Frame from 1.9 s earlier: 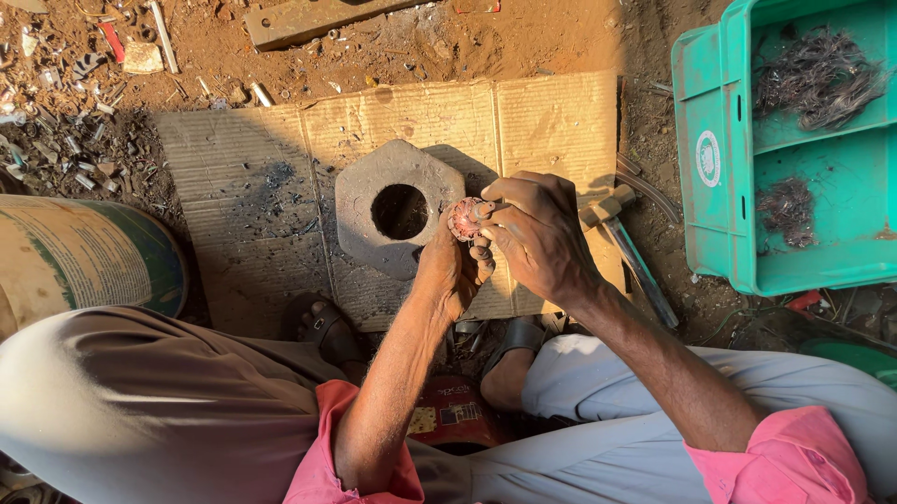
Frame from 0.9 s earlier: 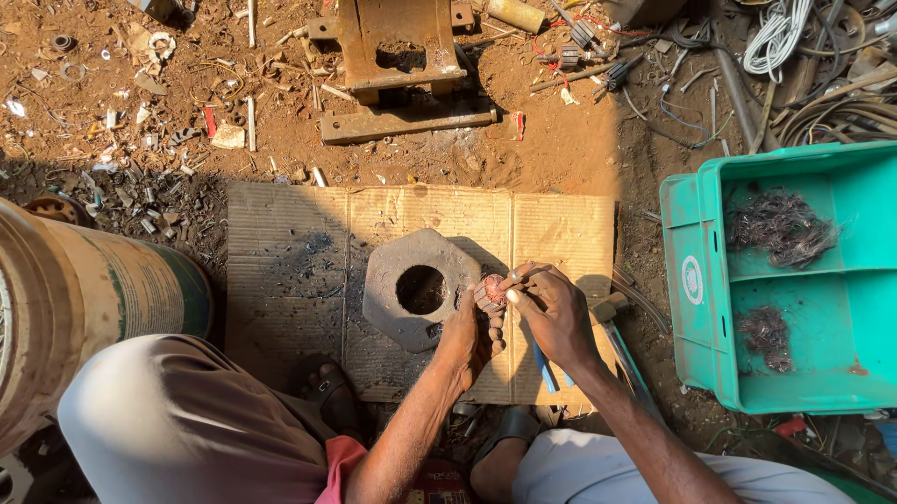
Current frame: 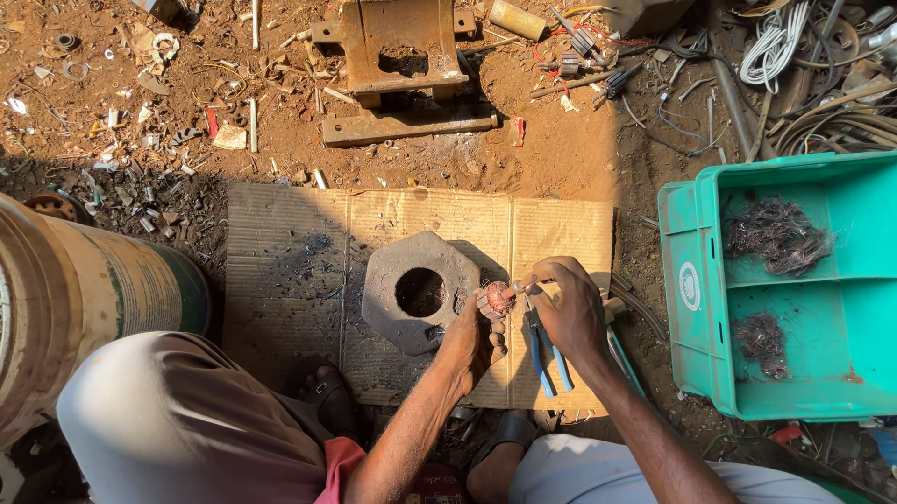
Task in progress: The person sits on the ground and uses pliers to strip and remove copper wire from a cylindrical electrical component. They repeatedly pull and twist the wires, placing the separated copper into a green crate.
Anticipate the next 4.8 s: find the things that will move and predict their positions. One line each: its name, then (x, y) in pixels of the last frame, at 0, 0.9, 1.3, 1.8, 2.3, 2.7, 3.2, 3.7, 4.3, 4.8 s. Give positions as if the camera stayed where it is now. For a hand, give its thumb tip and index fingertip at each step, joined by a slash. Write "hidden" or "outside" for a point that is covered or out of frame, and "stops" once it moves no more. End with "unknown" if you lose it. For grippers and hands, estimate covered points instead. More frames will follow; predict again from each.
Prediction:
small copper-wound motor armature: (496, 298) (516, 288) (508, 299) (505, 301) (507, 304) (507, 304) (504, 303) (494, 293) (498, 298) (487, 294)
left hand: (473, 295)/(496, 312) (503, 311)/(476, 285) (530, 319)/(506, 279) (526, 320)/(506, 282) (523, 324)/(505, 287) (520, 323)/(502, 285) (521, 320)/(499, 287) (511, 312)/(490, 279) (517, 316)/(501, 279) (509, 312)/(479, 287)
right hand: (531, 294)/(538, 280) (523, 285)/(523, 273) (512, 300)/(515, 290) (517, 306)/(520, 293) (532, 305)/(526, 289) (526, 306)/(528, 286) (530, 298)/(522, 279) (522, 294)/(532, 276) (515, 307)/(518, 288) (499, 306)/(505, 293)

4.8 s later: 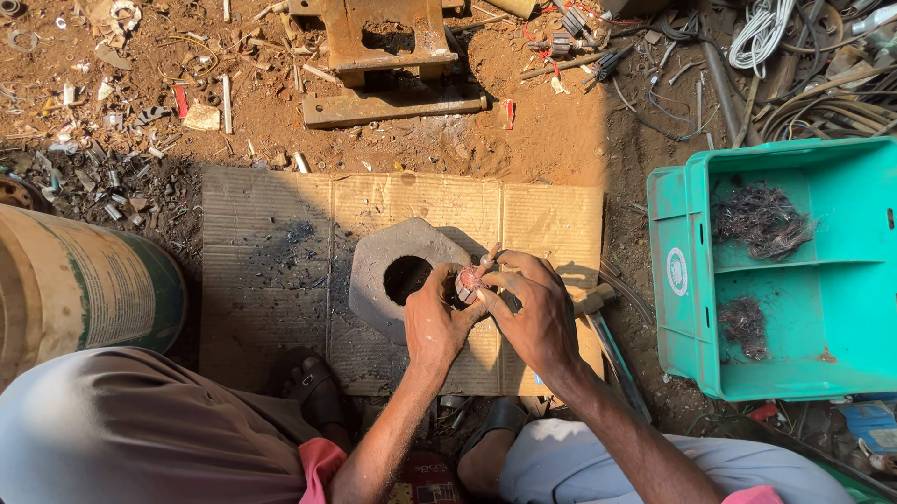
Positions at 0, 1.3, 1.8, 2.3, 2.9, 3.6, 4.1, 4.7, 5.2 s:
small copper-wound motor armature: (471, 283) (482, 293) (497, 305) (496, 303) (487, 303) (476, 293) (466, 283) (452, 269) (453, 284)
blue-handled pliers: (536, 347) (536, 347) (536, 347) (536, 347) (536, 347) (530, 329) (540, 290) (545, 275) (557, 290)
left hand: (493, 300)/(462, 276) (497, 315)/(467, 284) (477, 309)/(483, 280) (502, 325)/(479, 284) (516, 323)/(476, 275) (503, 313)/(475, 274) (493, 299)/(467, 266) (471, 286)/(447, 255) (475, 297)/(453, 261)
right hand: (483, 295)/(490, 281) (491, 301)/(487, 288) (515, 269)/(505, 263) (524, 268)/(532, 258) (494, 295)/(509, 290) (523, 347)/(546, 323) (541, 291)/(540, 299) (555, 287)/(551, 295) (570, 305)/(560, 311)

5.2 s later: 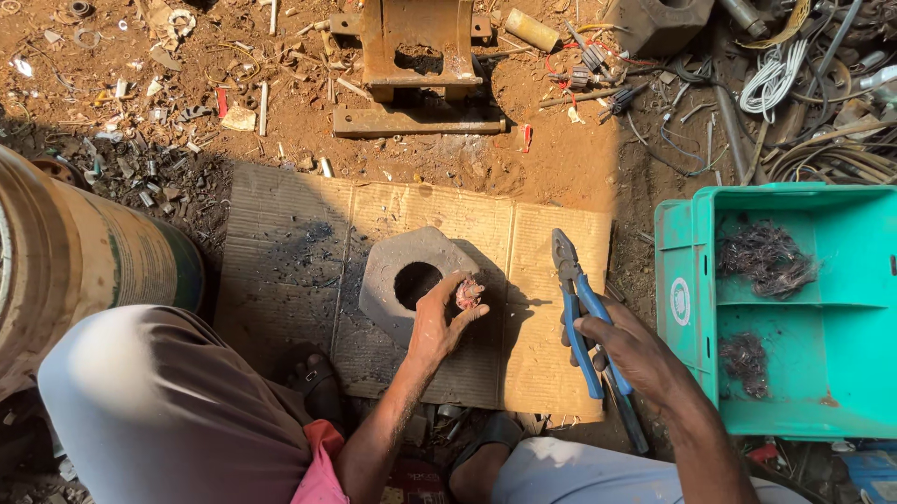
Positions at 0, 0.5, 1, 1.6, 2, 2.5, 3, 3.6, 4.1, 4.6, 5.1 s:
small copper-wound motor armature: (468, 293) (463, 284) (454, 274) (462, 273) (455, 269) (461, 276) (466, 269) (470, 269) (457, 272) (494, 283) (491, 285)
blue-handled pliers: (576, 297) (583, 295) (575, 304) (565, 304) (554, 280) (504, 287) (549, 281) (557, 280) (527, 276) (559, 262) (538, 266)
left hand: (489, 306)/(470, 270) (485, 300)/(466, 271) (458, 269)/(466, 277) (444, 258)/(471, 263) (427, 254)/(459, 255) (436, 259)/(467, 264) (435, 259)/(470, 268) (442, 259)/(475, 269) (432, 258)/(472, 267) (473, 265)/(500, 271) (473, 268)/(500, 274)
right hand: (583, 319)/(572, 325) (583, 318)/(573, 323) (569, 324)/(562, 333) (551, 333)/(548, 322) (526, 330)/(553, 291) (515, 330)/(536, 287) (526, 326)/(546, 286) (533, 315)/(550, 280) (525, 327)/(534, 286) (508, 308)/(534, 275) (507, 304)/(539, 270)

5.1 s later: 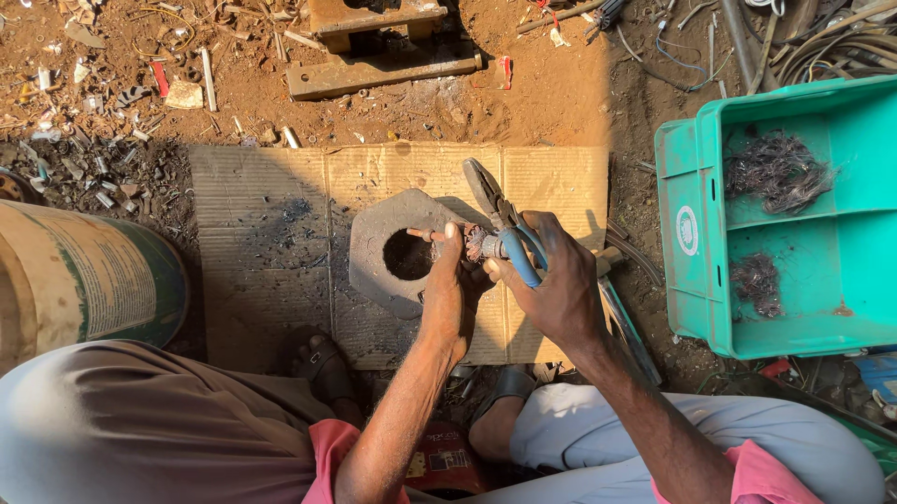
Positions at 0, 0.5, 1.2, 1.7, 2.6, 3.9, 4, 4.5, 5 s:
small copper-wound motor armature: (474, 244) (466, 250) (504, 236) (481, 244) (455, 233) (456, 236) (453, 237) (452, 233) (450, 228)
blue-handled pliers: (506, 227) (494, 246) (552, 195) (537, 208) (496, 218) (514, 231) (516, 196) (521, 201) (483, 221)
left hand: (452, 228)/(485, 230) (450, 231)/(484, 232) (479, 290)/(444, 253) (479, 268)/(460, 225) (441, 256)/(432, 224) (427, 254)/(429, 227) (427, 255)/(429, 230) (422, 251)/(424, 221) (423, 254)/(426, 219)
right hand: (493, 263)/(524, 221) (502, 266)/(517, 224) (527, 233)/(543, 212) (514, 235)/(520, 224) (501, 254)/(511, 243) (509, 249)/(521, 233) (519, 244)/(527, 227) (520, 240)/(530, 211) (504, 247)/(506, 215)

